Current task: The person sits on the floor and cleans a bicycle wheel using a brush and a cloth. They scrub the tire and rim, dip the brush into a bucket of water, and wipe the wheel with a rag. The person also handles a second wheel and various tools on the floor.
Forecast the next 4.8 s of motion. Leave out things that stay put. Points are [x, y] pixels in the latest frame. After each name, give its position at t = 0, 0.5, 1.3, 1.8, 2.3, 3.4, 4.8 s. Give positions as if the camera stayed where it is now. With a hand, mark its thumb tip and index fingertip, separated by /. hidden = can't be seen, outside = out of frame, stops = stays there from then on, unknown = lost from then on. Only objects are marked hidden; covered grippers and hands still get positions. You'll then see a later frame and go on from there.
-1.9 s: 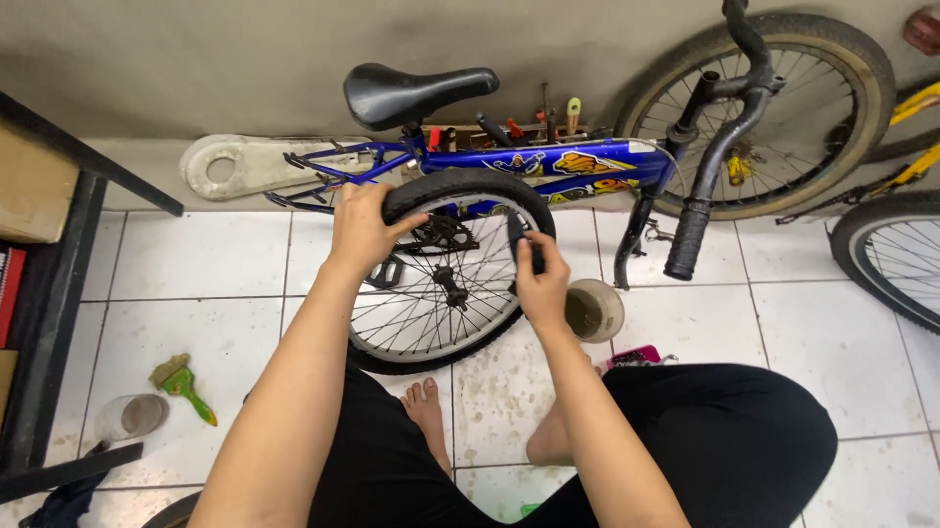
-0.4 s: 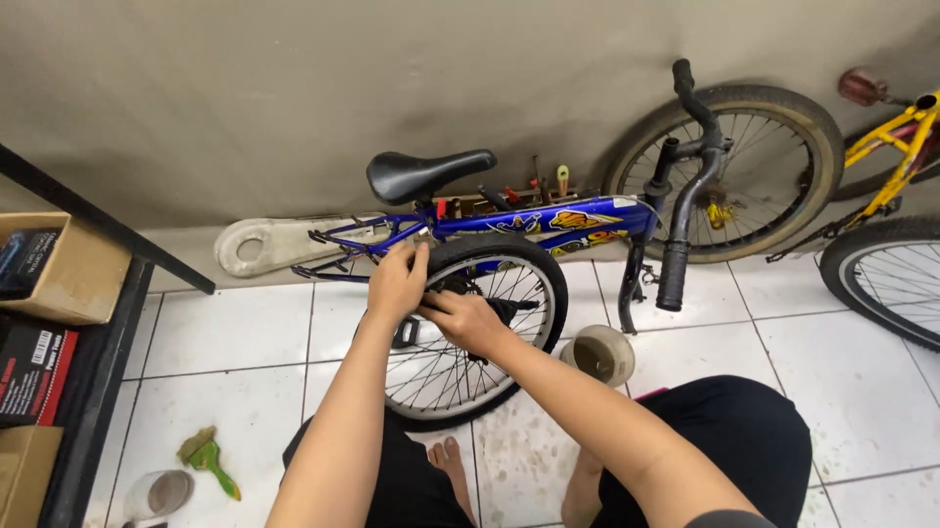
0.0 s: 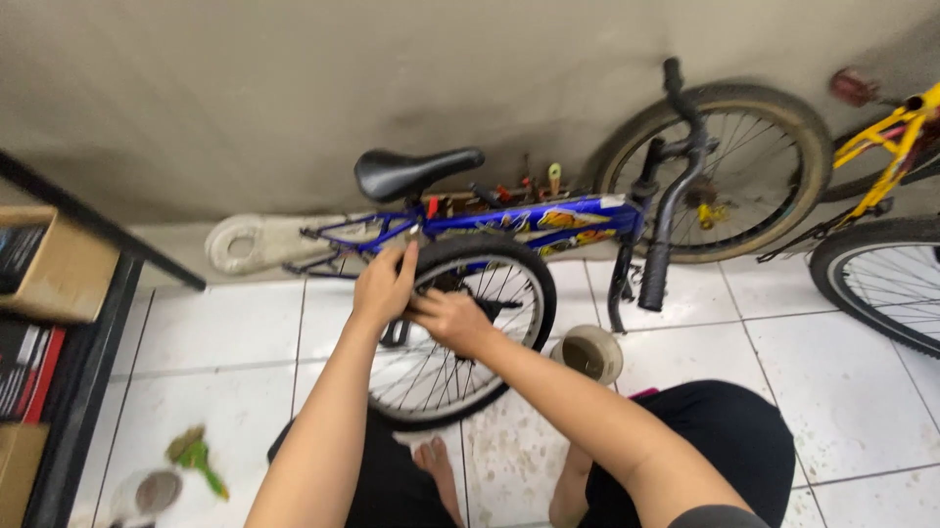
black cloth rag: [477, 307] [438, 286] [492, 305] [465, 292] [503, 289] [459, 298] [511, 281]
left hand: [414, 247]/[411, 267] [415, 252]/[400, 266] [420, 249]/[408, 258] [442, 254]/[425, 263] [441, 251]/[429, 259] [414, 237]/[417, 268] [439, 271]/[412, 258]
right hand: [414, 313]/[405, 317] [430, 304]/[413, 287] [432, 310]/[446, 257] [460, 315]/[435, 285] [469, 304]/[497, 257] [469, 302]/[451, 267] [501, 302]/[503, 257]

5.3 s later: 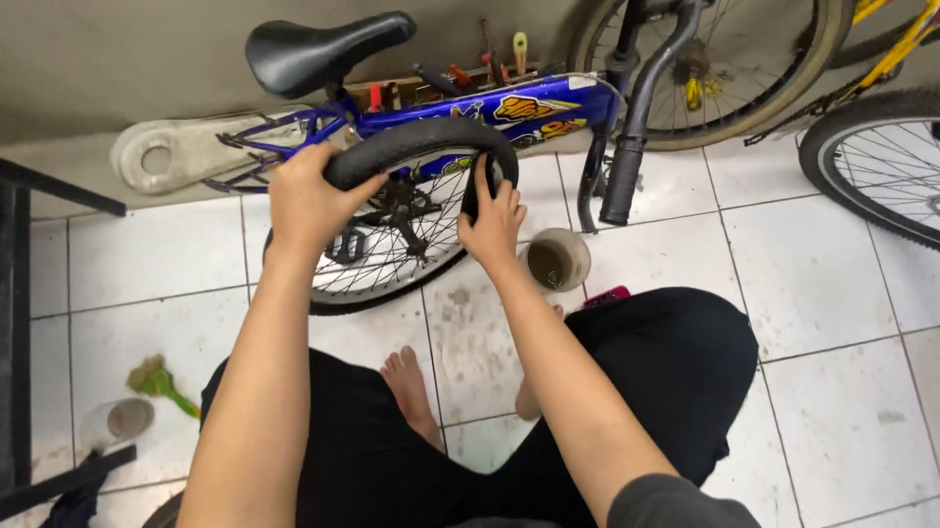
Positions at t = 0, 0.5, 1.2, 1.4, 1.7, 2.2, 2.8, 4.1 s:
small bicycle wheel with black tire and silver rim: [394, 217] [392, 202] [395, 192] [394, 192] [381, 195] [379, 198] [387, 197] [399, 201]
black cloth rag: [477, 191] [482, 201] [463, 244] [454, 264] [400, 310] [308, 330] [362, 207] [442, 281]
left hand: [380, 184]/[345, 164] [361, 177]/[320, 154] [324, 164]/[325, 152] [345, 169]/[329, 150] [337, 146]/[335, 170] [321, 138]/[330, 173] [344, 137]/[333, 169] [410, 193]/[380, 170]
right hand: [465, 215]/[480, 160] [470, 228]/[494, 176] [449, 255]/[485, 213] [426, 275]/[464, 239] [374, 307]/[409, 283] [316, 317]/[309, 316] [418, 198]/[392, 186] [417, 326]/[406, 299]

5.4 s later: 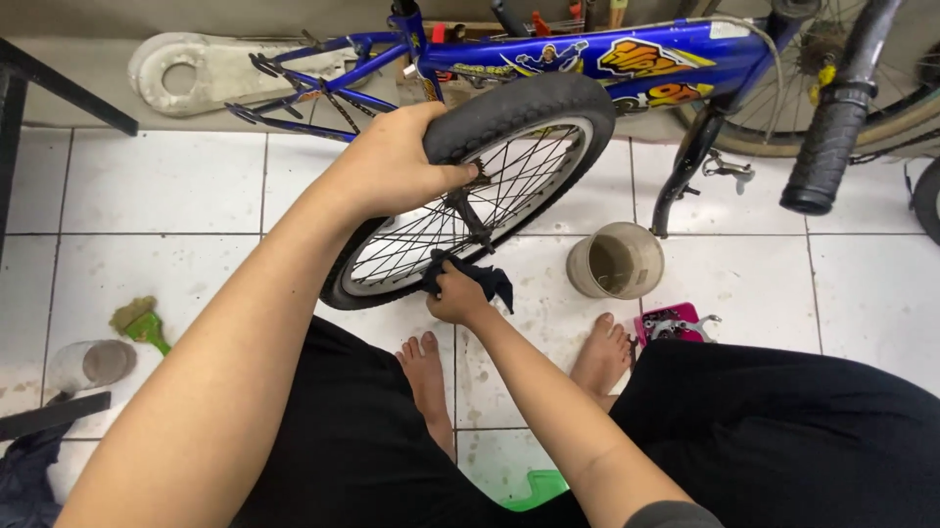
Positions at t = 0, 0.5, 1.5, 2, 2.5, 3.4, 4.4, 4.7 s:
black cloth rag: [473, 280] [473, 290] [474, 281] [472, 275] [475, 264] [469, 274] [479, 273] [491, 274]
left hand: [465, 175]/[449, 145] [459, 172]/[450, 137] [492, 124]/[466, 110] [493, 136]/[469, 129] [504, 135]/[475, 128] [511, 136]/[482, 126] [506, 185]/[485, 146] [517, 227]/[505, 173]
right hand: [432, 300]/[441, 298] [443, 326]/[437, 307] [431, 313]/[443, 305] [434, 304]/[449, 298] [434, 285]/[458, 293] [462, 274]/[475, 279] [472, 295]/[476, 284] [483, 282]/[489, 274]

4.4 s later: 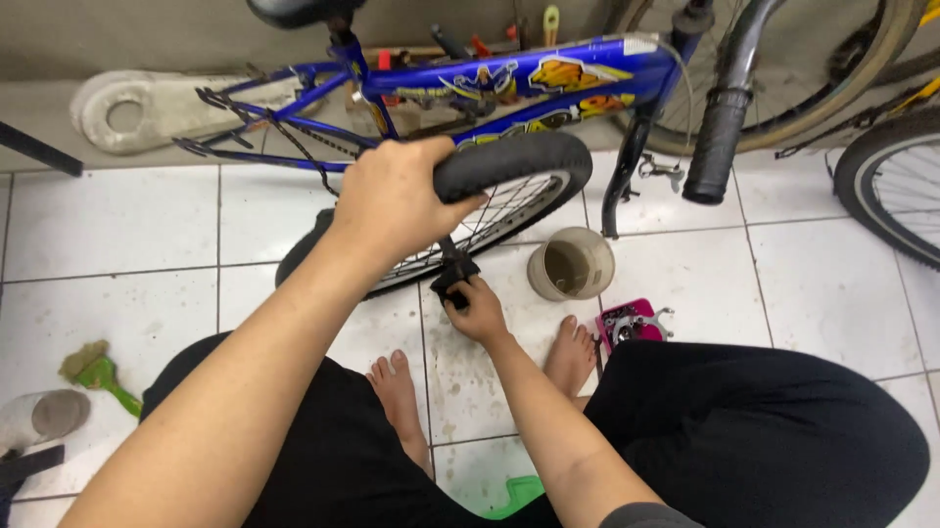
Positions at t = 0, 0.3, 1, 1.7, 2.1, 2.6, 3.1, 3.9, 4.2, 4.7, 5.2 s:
small bicycle wheel with black tire and silver rim: [438, 217] [436, 222] [449, 217] [453, 215] [448, 224] [429, 252] [414, 257] [429, 254] [432, 253] stops
black cloth rag: [454, 280] [466, 281] [473, 282] [466, 261] [473, 285] [478, 286] [479, 192] [499, 186] [423, 250] [480, 241] [461, 258]
left hand: [472, 197]/[452, 162] [484, 235]/[471, 186] [469, 192]/[470, 103] [471, 193]/[460, 103] [450, 159]/[438, 84] [450, 184]/[438, 122] [422, 147]/[416, 135] [447, 150]/[429, 138] [433, 140]/[424, 144] [440, 151]/[416, 152] [445, 153]/[421, 145]
right hand: [447, 301]/[451, 291] [457, 289]/[463, 281] [469, 303]/[466, 298] [460, 272]/[463, 265] [482, 277]/[477, 278] [464, 260]/[449, 234] [459, 190]/[474, 167] [477, 183]/[479, 172] [413, 216]/[417, 190] [505, 173]/[513, 159] [468, 194]/[471, 165]

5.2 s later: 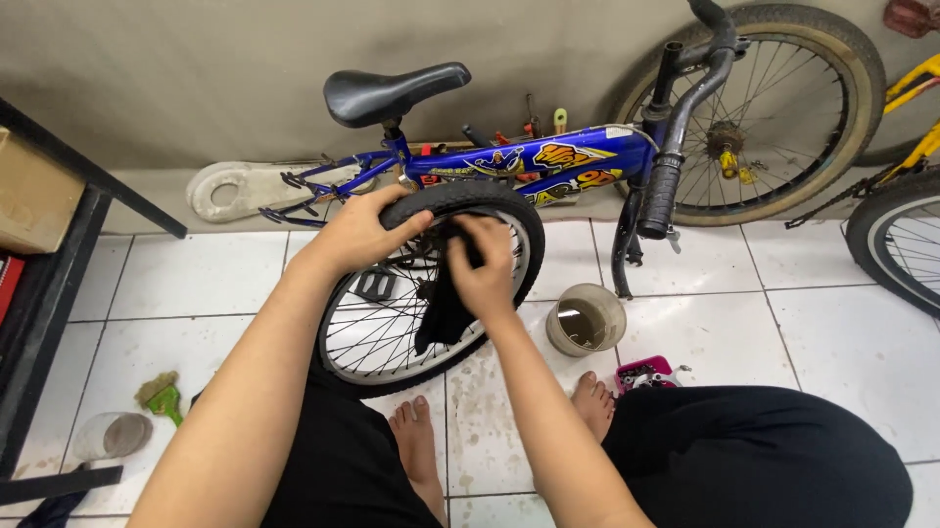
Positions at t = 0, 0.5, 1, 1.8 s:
black cloth rag: [448, 296] [454, 270] [473, 300] [461, 299]
right hand: [454, 242]/[454, 218] [410, 280]/[406, 247] [503, 261]/[512, 231] [483, 250]/[486, 214]

